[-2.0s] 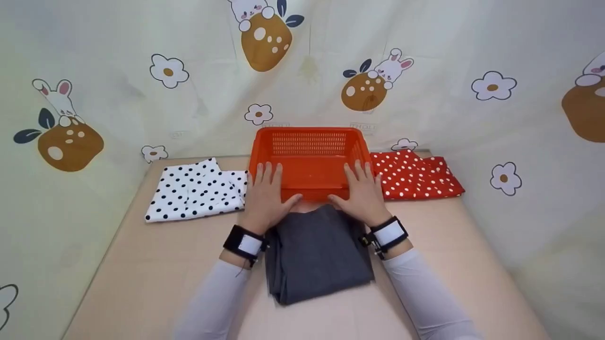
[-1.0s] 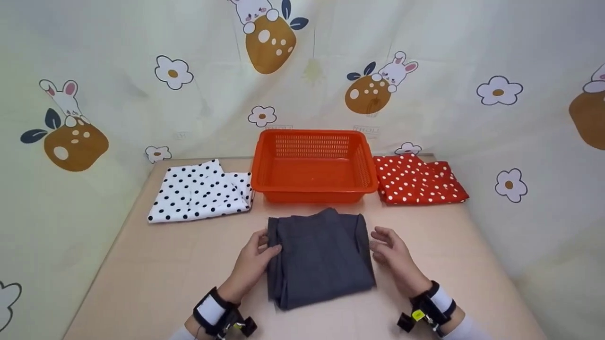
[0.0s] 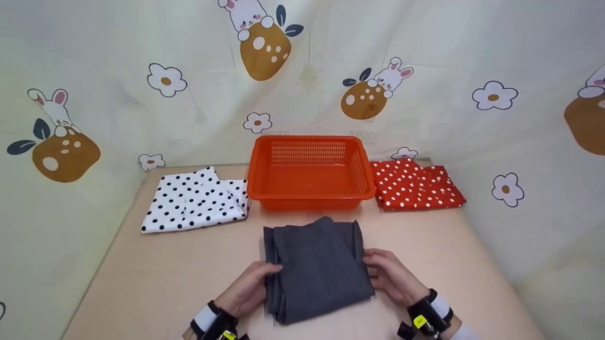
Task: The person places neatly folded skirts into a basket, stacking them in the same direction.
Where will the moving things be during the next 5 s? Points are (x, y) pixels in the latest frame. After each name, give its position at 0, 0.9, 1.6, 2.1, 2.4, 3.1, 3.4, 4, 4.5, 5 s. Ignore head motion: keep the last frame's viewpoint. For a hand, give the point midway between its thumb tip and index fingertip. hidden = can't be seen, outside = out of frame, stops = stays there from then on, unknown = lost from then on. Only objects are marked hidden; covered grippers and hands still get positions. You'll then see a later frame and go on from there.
folded dark gray skirt: (317, 269) (317, 268) (316, 269) (314, 268) (315, 265) (320, 234) (317, 216) (313, 178) (314, 165) (313, 160)
left hand: (282, 265) (288, 268) (290, 270) (286, 265) (283, 259) (286, 231) (284, 211) (278, 173) (277, 159) (278, 157)
right hand: (356, 260) (346, 261) (343, 263) (343, 262) (345, 259) (353, 230) (354, 211) (346, 177) (346, 165) (343, 163)

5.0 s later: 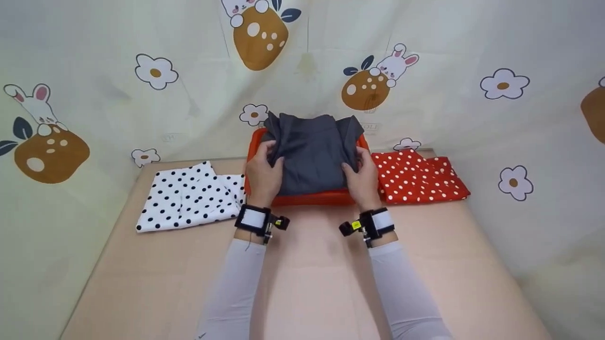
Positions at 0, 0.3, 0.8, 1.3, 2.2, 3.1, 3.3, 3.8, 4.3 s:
folded dark gray skirt: (313, 155) (314, 151) (313, 167) stops
left hand: (276, 152) (278, 149) (267, 147) (260, 144) (312, 168) (396, 217) (397, 218) (395, 221) (392, 219)
right hand: (344, 157) (343, 157) (350, 154) (362, 150) (362, 159) (460, 188) (457, 191) stops

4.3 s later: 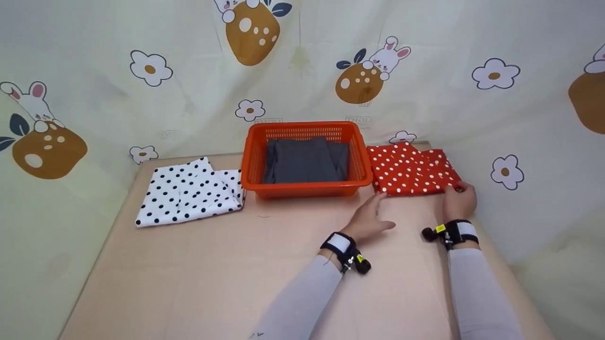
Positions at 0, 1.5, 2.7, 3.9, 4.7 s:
red polka-dot skirt: (413, 172) (420, 205) (374, 249) (318, 246) (319, 245)
left hand: (387, 210) (386, 234) (327, 282) (264, 266) (256, 246)
right hand: (451, 187) (466, 220) (419, 277) (365, 271) (380, 244)

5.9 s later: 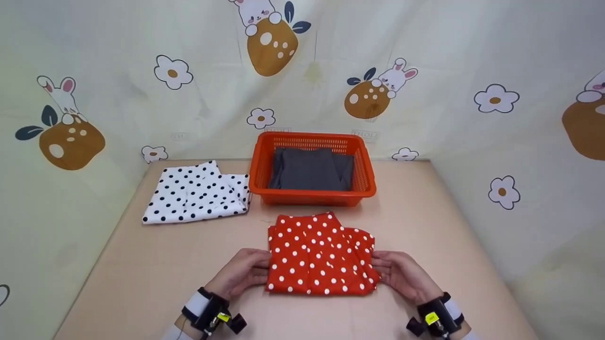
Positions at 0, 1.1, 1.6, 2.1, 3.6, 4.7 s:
red polka-dot skirt: (320, 256) (319, 259) (319, 259) (319, 256) (328, 190) (324, 158)
left hand: (271, 258) (284, 262) (284, 261) (283, 258) (290, 194) (288, 162)
right hand: (369, 256) (343, 268) (343, 269) (343, 268) (357, 197) (355, 163)

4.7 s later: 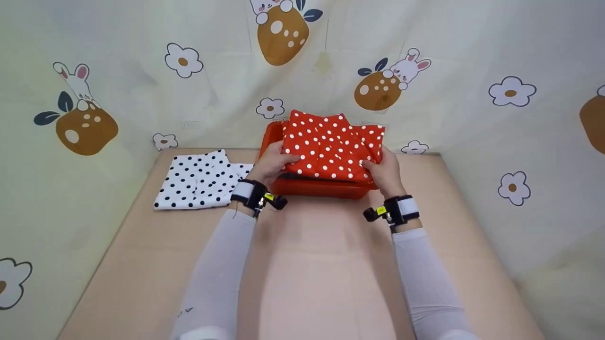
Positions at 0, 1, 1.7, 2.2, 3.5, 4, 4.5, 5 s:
red polka-dot skirt: (332, 149) (323, 162) stops
white skirt with black dots: (203, 180) (203, 180) (203, 180) (203, 180) (212, 195) (214, 210) (225, 228) (251, 241)
left hand: (296, 152) (266, 146) (229, 170) (190, 177) (168, 215) (166, 234) (176, 251) (201, 267)
right hand: (363, 155) (377, 157) (316, 174) (260, 209) (249, 213) (245, 229) (260, 251) (290, 266)

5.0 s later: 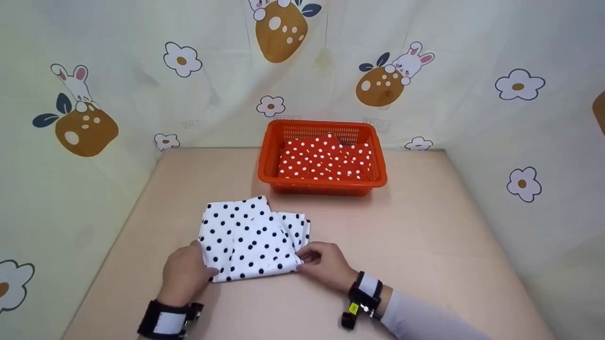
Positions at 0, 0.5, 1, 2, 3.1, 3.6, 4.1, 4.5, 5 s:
white skirt with black dots: (252, 241) (297, 245) (328, 246) (328, 244) (329, 243) (335, 246) stops
left hand: (203, 266) (253, 271) (285, 269) (279, 238) (276, 236) (286, 241) (298, 249) (303, 255) (298, 251)
right hand: (292, 265) (339, 272) (371, 277) (389, 253) (380, 254) (372, 258) (368, 260) (363, 261) (364, 263)

